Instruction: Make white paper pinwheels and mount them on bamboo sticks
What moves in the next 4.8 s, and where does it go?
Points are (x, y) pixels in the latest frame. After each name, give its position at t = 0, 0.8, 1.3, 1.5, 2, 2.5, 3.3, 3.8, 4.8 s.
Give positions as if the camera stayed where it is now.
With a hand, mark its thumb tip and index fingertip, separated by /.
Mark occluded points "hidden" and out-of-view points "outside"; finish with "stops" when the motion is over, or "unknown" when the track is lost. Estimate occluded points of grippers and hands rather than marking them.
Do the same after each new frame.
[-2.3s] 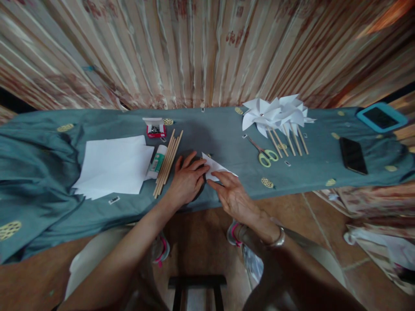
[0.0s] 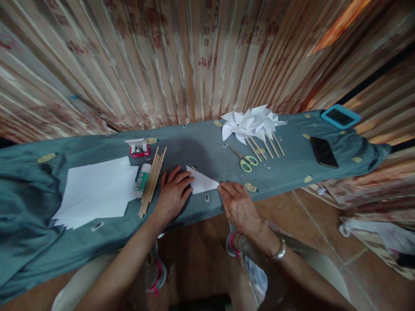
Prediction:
creased white paper square: (200, 181) (199, 181) (199, 181) (199, 182) (199, 188) (197, 172) (191, 195) (186, 195) (190, 199)
left hand: (190, 188)/(195, 180) (189, 188)/(193, 179) (186, 183)/(190, 172) (185, 185)/(189, 174) (192, 193)/(195, 189) (186, 187)/(188, 185) (184, 183)/(183, 179) (180, 182)/(181, 180) (180, 186)/(178, 193)
right hand: (224, 196)/(217, 187) (223, 198)/(214, 188) (212, 190)/(214, 177) (207, 189)/(208, 181) (202, 192)/(201, 177) (208, 183)/(205, 166) (201, 180)/(200, 177) (199, 183)/(197, 180) (203, 184)/(199, 177)

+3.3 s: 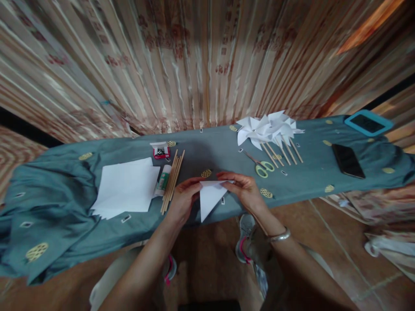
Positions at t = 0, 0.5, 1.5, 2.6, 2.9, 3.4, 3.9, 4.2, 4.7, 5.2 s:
creased white paper square: (210, 196) (206, 196) (209, 199) (204, 182) (206, 184) (208, 183) (208, 183) (210, 184) (212, 187) (210, 183)
left hand: (205, 184)/(203, 180) (201, 184)/(200, 181) (200, 187)/(198, 193) (203, 183)/(201, 184) (202, 184)/(201, 185) (203, 184)/(202, 182) (204, 183)/(201, 181) (204, 183)/(202, 181) (208, 186)/(210, 187) (209, 185)/(210, 188)
right hand: (221, 183)/(219, 179) (218, 185)/(216, 182) (222, 186)/(218, 179) (226, 180)/(222, 181) (224, 181)/(223, 183) (224, 179)/(226, 185) (225, 178)/(226, 184) stops

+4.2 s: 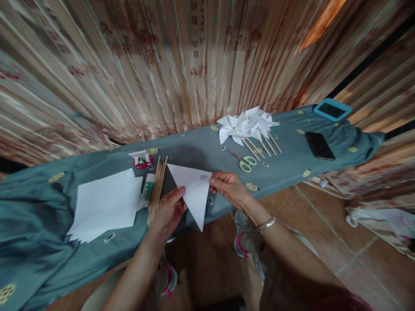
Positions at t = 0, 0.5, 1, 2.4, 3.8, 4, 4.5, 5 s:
creased white paper square: (194, 188) (196, 191) (194, 187) (190, 173) (175, 165) (168, 164) (152, 160) (169, 167)
green-handled scissors: (243, 160) (243, 160) (243, 160) (243, 160) (239, 165) (240, 166) (195, 179) (206, 153)
left hand: (188, 188)/(187, 186) (193, 190)/(195, 190) (194, 189)/(195, 191) (182, 175)/(179, 170) (162, 168)/(164, 161) (154, 167)/(157, 160) (137, 167)/(139, 156) (154, 172)/(155, 164)
right hand: (209, 181)/(209, 184) (209, 182)/(206, 183) (208, 183)/(206, 184) (201, 167)/(201, 160) (244, 170)/(243, 162) (245, 174)/(245, 169) (202, 183)/(197, 179) (208, 152)/(204, 154)

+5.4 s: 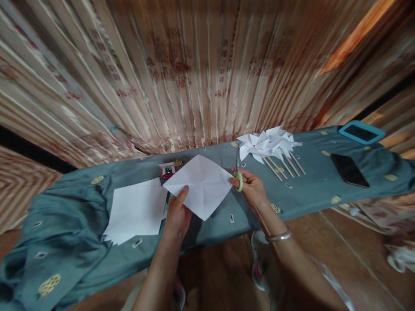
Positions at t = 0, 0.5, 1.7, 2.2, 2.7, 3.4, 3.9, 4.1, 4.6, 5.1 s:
creased white paper square: (201, 185) (200, 182) (190, 174) (180, 174) (184, 175) stops
green-handled scissors: (237, 171) (247, 174) (228, 193) (215, 218) (215, 217) stops
left hand: (190, 184)/(188, 178) (184, 184)/(182, 180) (184, 182)/(178, 176) (172, 183)/(166, 174) (176, 183)/(171, 174) (179, 183)/(175, 177) stops
right hand: (228, 181)/(231, 171) (238, 183)/(240, 174) (221, 200)/(220, 193) (213, 229)/(208, 221) (212, 226)/(206, 220) (212, 226)/(206, 220) (214, 226)/(207, 220) (214, 227)/(207, 221) (211, 230)/(206, 222) (212, 231)/(207, 222)

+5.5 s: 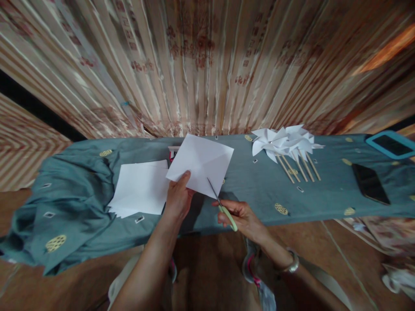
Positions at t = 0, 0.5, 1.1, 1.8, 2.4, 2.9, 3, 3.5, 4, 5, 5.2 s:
creased white paper square: (201, 164) (202, 165) (204, 167) (209, 170) (209, 170) (209, 170) (208, 170) (207, 170) (197, 169) (225, 169) (220, 169)
green-handled scissors: (221, 206) (221, 205) (222, 204) (223, 204) (223, 203) (223, 203) (223, 203) (222, 206) (261, 184) (259, 176) (254, 177)
left hand: (193, 170)/(190, 166) (194, 172)/(190, 166) (197, 173)/(193, 169) (202, 175)/(198, 172) (202, 176)/(199, 171) (203, 176)/(199, 171) (202, 177)/(200, 171) (200, 175)/(196, 169) (187, 173)/(184, 166) (201, 174)/(211, 169) (207, 172)/(210, 167)
right hand: (217, 218)/(211, 210) (217, 218)/(213, 209) (217, 216)/(216, 209) (216, 212)/(214, 208) (216, 212)/(213, 207) (216, 212)/(217, 209) (217, 213)/(217, 209) (216, 215)/(215, 213) (263, 191)/(249, 185) (244, 180)/(247, 174) (238, 181)/(242, 175)

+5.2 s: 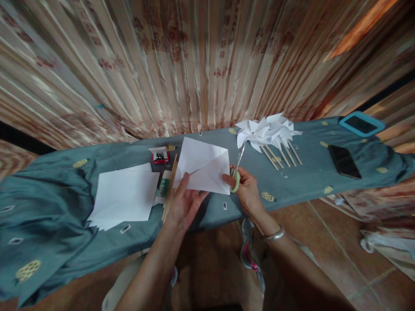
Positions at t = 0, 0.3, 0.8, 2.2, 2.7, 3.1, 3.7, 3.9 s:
creased white paper square: (203, 167) (189, 162) (181, 160) stops
green-handled scissors: (237, 170) (226, 180) (217, 201) stops
left hand: (189, 172)/(193, 166) (175, 170)/(178, 163) (166, 168)/(169, 161) stops
right hand: (221, 177)/(226, 169) (218, 185)/(215, 180) (219, 213)/(208, 209) (215, 218)/(206, 210) stops

